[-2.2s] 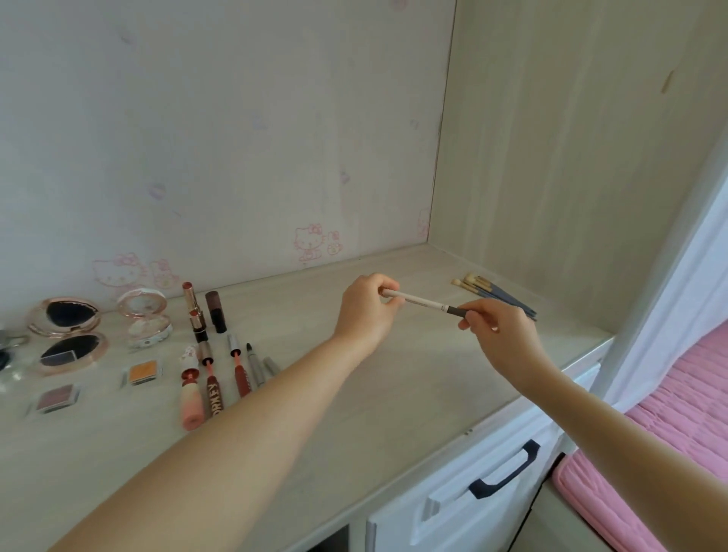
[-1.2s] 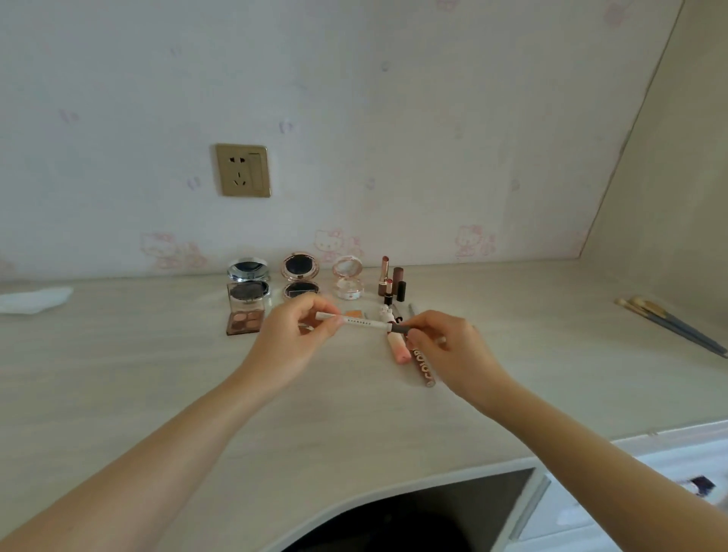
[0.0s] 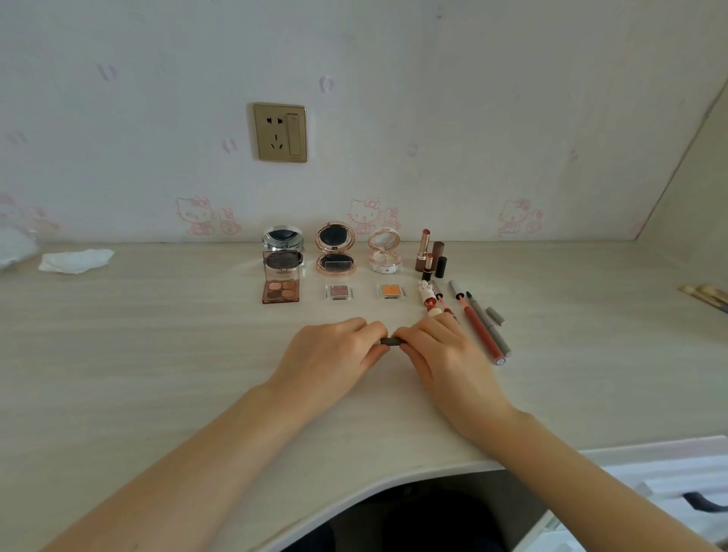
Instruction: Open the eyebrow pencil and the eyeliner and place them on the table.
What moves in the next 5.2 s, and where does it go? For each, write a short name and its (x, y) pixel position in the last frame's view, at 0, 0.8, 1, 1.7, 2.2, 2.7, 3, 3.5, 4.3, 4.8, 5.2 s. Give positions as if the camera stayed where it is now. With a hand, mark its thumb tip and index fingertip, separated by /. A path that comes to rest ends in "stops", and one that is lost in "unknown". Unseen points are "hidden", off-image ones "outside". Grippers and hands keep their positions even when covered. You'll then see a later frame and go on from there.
white eyeliner pen: (373, 337) (369, 341) (368, 343) (362, 308) (442, 338) (512, 324) (514, 351) (513, 341) (495, 329) (499, 327) (496, 317)
dark gray eyeliner cap: (391, 341) (390, 341) (391, 341) (434, 320) (512, 310) (552, 310) (550, 318) (548, 325) (504, 315) stops
left hand: (388, 342)/(381, 336) (397, 349)/(363, 346) (400, 360)/(364, 333) (359, 313)/(372, 314) (459, 316)/(470, 305) (534, 308)/(529, 292) (537, 318)/(515, 312) (555, 352)/(537, 328) (532, 331)/(508, 329) (539, 327)/(518, 315) (597, 314)/(597, 305)
right hand: (404, 345)/(399, 334) (423, 345)/(405, 337) (418, 347)/(406, 331) (440, 333)/(437, 320) (517, 320)/(509, 293) (557, 315)/(549, 299) (554, 320)/(549, 314) (560, 324)/(542, 311) (519, 315)/(499, 304) (536, 317)/(523, 296) (648, 327)/(637, 309)

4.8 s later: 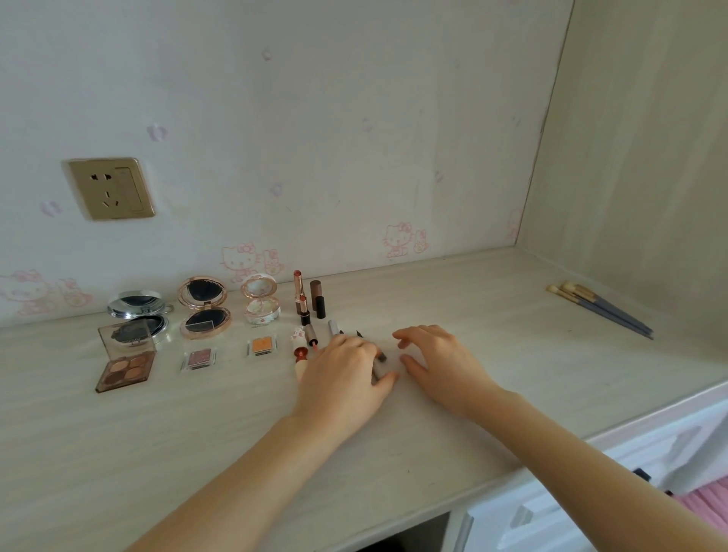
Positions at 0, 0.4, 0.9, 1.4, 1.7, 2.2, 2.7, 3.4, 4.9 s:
pair of thin gray-and-gold makeup brushes: (595, 312) (595, 312) (595, 312) (595, 312) (595, 312) (595, 312) (595, 312) (567, 318) (413, 325)
bunch of thicker gray-and-gold makeup brushes: (606, 306) (606, 306) (606, 306) (606, 306) (610, 306) (609, 306) (620, 298) (643, 280) (494, 312)
left hand: (400, 365)/(385, 353) (454, 340)/(457, 329) (547, 332)/(550, 330) (574, 291)/(566, 295) (585, 293)/(561, 287) (547, 291)/(538, 276) (570, 272)/(559, 283) (563, 291)/(555, 293) (429, 291)/(439, 303)
right hand: (404, 351)/(393, 329) (504, 343)/(496, 325) (617, 326)/(608, 317) (632, 291)/(630, 300) (612, 295)/(614, 305) (635, 304)/(639, 303) (602, 291)/(621, 301) (630, 281)/(631, 304) (484, 311)/(474, 322)

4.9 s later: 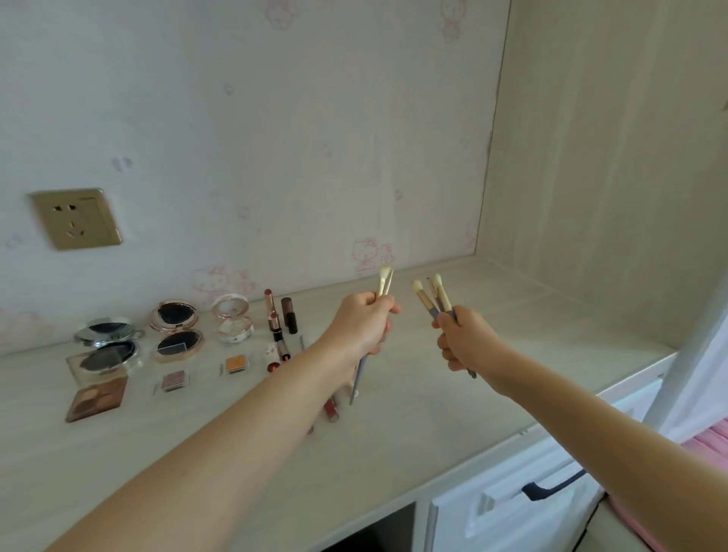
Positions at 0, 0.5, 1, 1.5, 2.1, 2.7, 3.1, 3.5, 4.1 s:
pair of thin gray-and-gold makeup brushes: (370, 333) (69, 426) (83, 449) (71, 459) outside outside stops
bunch of thicker gray-and-gold makeup brushes: (448, 318) (279, 385) (212, 429) (206, 441) (129, 448) (99, 432) (138, 444) (136, 471) (100, 514)
left hand: (389, 302)/(399, 312) (211, 365)/(213, 385) (154, 420)/(165, 424) (162, 416)/(166, 403) (166, 403)/(182, 408) (142, 395)/(158, 394) (169, 433)/(158, 448) (169, 455)/(159, 466) (101, 529)/(132, 488)
right hand: (441, 317)/(434, 328) (300, 367)/(291, 387) (238, 405)/(228, 424) (232, 424)/(218, 439) (156, 454)/(138, 460) (190, 419)/(197, 395) (188, 428)/(180, 393) (213, 426)/(212, 430) (212, 478)/(194, 460)

